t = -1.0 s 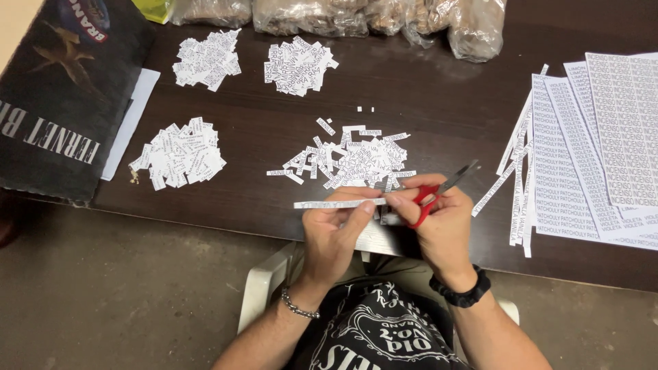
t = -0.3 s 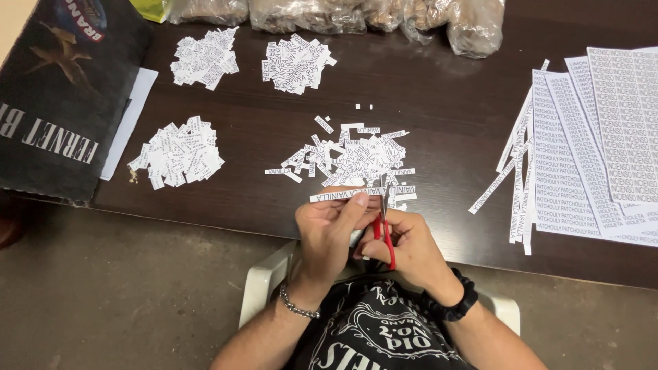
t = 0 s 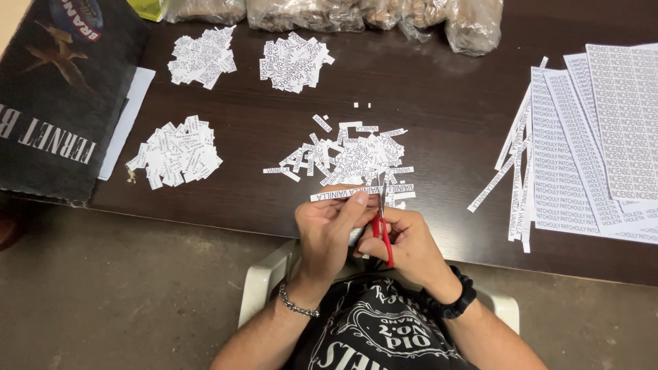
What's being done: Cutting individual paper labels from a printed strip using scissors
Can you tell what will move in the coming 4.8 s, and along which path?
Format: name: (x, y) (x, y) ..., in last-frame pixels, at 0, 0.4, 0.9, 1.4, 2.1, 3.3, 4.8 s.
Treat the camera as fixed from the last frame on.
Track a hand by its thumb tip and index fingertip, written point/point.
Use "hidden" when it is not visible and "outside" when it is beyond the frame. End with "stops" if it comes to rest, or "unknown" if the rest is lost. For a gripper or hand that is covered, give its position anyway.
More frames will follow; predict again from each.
red-handled scissors: (381, 219) (423, 202) (447, 193) (380, 222) (385, 218) (394, 222) (567, 287)
short printed paper strip: (352, 193) (348, 197) (363, 192) (368, 194) (359, 192) (375, 186) hidden
long printed paper strip: (493, 180) (493, 180) (493, 180) (493, 180) (493, 180) (493, 180) (511, 190)
left hand: (367, 192)/(372, 197) (370, 197)/(374, 195) (355, 193)/(361, 197) (371, 196)/(373, 194) (363, 192)/(367, 192) (378, 186)/(379, 189) (450, 271)/(472, 234)
right hand: (351, 246)/(354, 234) (381, 209)/(385, 194) (398, 202)/(408, 181) (354, 251)/(359, 239) (356, 239)/(359, 230) (371, 252)/(372, 228) (526, 289)/(513, 281)

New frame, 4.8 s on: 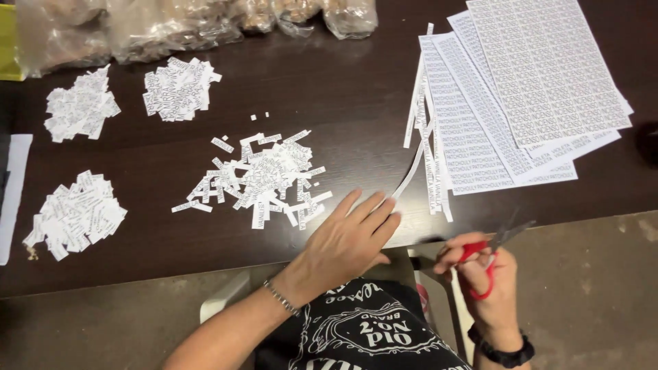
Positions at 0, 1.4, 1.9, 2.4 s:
red-handled scissors: (491, 247) (346, 176) (355, 163) (305, 216)
long printed paper strip: (412, 170) (244, 219) (164, 243) (173, 228)
left hand: (386, 260)/(395, 219) (286, 249)/(284, 218) (241, 202)/(250, 217) (236, 200)/(248, 207)
right hand: (456, 259)/(446, 252) (301, 184)/(314, 176) (301, 172)/(318, 165) (283, 256)/(282, 227)

